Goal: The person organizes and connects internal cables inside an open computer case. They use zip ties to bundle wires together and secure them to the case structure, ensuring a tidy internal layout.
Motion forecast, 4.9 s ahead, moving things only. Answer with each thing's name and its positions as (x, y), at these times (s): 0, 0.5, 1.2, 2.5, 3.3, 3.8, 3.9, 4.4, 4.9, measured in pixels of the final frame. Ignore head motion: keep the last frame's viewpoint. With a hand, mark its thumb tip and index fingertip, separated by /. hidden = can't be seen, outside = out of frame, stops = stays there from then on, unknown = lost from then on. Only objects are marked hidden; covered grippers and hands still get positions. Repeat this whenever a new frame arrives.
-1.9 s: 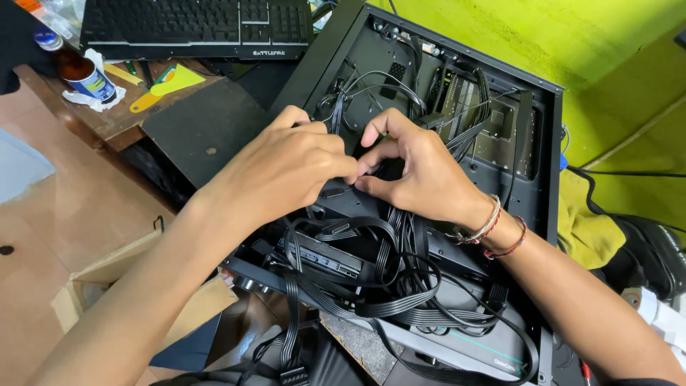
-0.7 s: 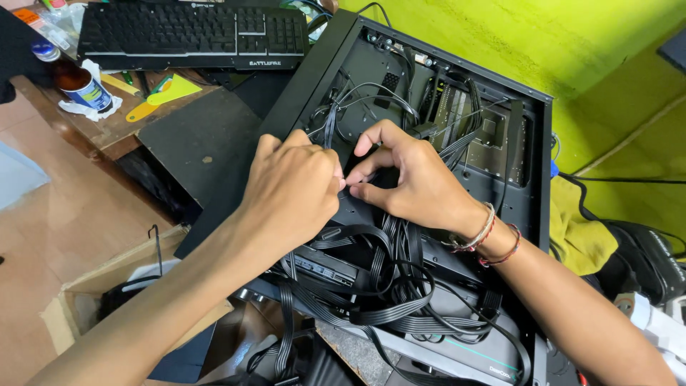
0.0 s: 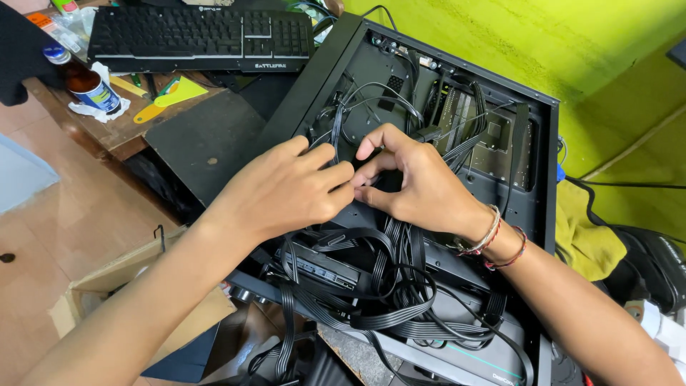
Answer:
left hand: (335, 172)/(327, 193) (353, 174)/(339, 190) (357, 190)/(344, 194) (331, 177)/(334, 183) (338, 177)/(327, 184) (341, 174)/(338, 184) (343, 177)/(338, 186) (339, 162)/(338, 172) (335, 172)/(334, 180)
right hand: (359, 194)/(363, 161) (362, 195)/(364, 160) (365, 200)/(366, 157) (359, 199)/(351, 168) stops

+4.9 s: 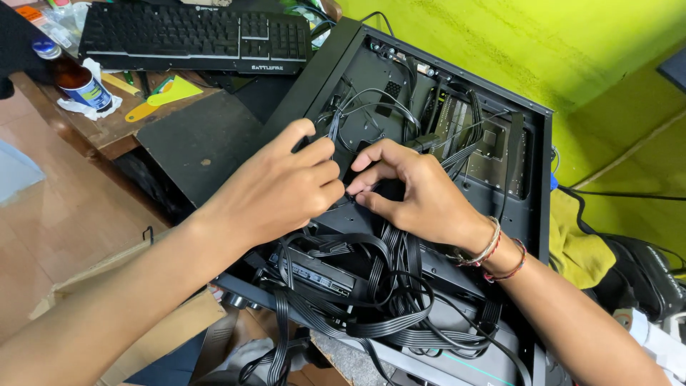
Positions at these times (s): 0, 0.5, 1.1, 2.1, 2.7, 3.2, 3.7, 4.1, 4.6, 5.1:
left hand: (330, 175)/(329, 183) (324, 171)/(326, 176) (332, 183)/(327, 184) (329, 207)/(318, 209) (325, 218)/(321, 212) (332, 194)/(338, 195) (344, 193)/(335, 197) (342, 190)/(340, 197) (315, 187)/(338, 176) (299, 168)/(332, 149)
right hand: (360, 202)/(352, 172) (361, 203)/(354, 170) (362, 208)/(360, 183) (381, 178)/(364, 169) (379, 181)/(362, 172) (365, 201)/(358, 180) (363, 204)/(359, 178) (367, 198)/(358, 172) (381, 169)/(367, 164) (435, 148)/(403, 132)

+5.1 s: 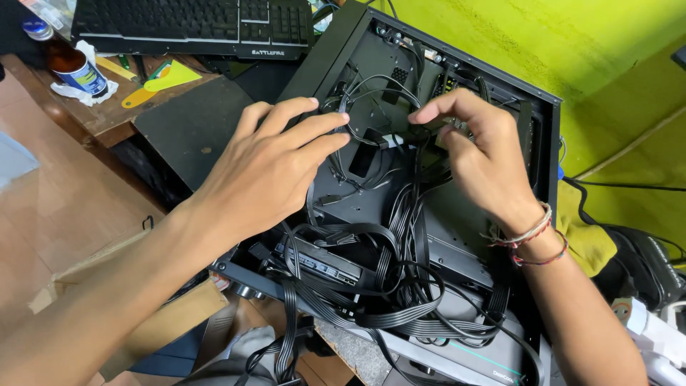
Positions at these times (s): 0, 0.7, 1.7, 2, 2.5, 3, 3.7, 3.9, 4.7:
black cable with white and black connector: (407, 136) (415, 133) (418, 133) (416, 134) (414, 123) (413, 122) (401, 116) (400, 118) (410, 120)
left hand: (312, 158)/(345, 138) (358, 139)/(347, 130) (355, 116)/(375, 109) (359, 129)/(356, 138) (378, 121)/(371, 103) (363, 100)/(384, 102) (351, 110)/(367, 103) (361, 109)/(371, 112) (351, 113)/(361, 120)
right hand: (451, 138)/(418, 121) (426, 141)/(413, 131) (444, 139)/(435, 124) (446, 123)/(429, 117) (447, 129)/(436, 120) (440, 135)/(437, 123) (415, 126)/(430, 120) (414, 130)/(428, 123) (466, 110)/(457, 107)

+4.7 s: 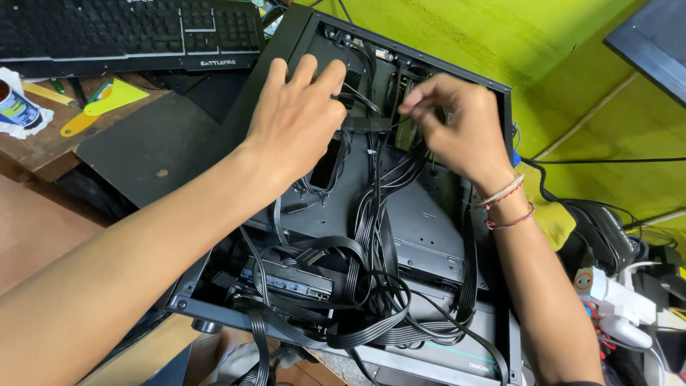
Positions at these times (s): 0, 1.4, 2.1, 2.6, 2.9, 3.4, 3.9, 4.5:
black cable with white and black connector: (364, 124) (391, 133) (386, 144) (380, 143) (372, 139) (371, 133) stops
left hand: (305, 122)/(316, 129) (327, 128)/(373, 120) (334, 140)/(381, 135) (352, 145)/(374, 124) (313, 122)/(371, 100) (333, 129)/(346, 119) (339, 131)/(353, 120) (341, 132)/(362, 113)
right hand: (417, 111)/(407, 109) (417, 127)/(411, 130) (403, 142)/(403, 151) (405, 147)/(404, 151) (402, 145)/(402, 150) (398, 147)/(402, 149) (396, 148)/(404, 151) (399, 143)/(404, 136)

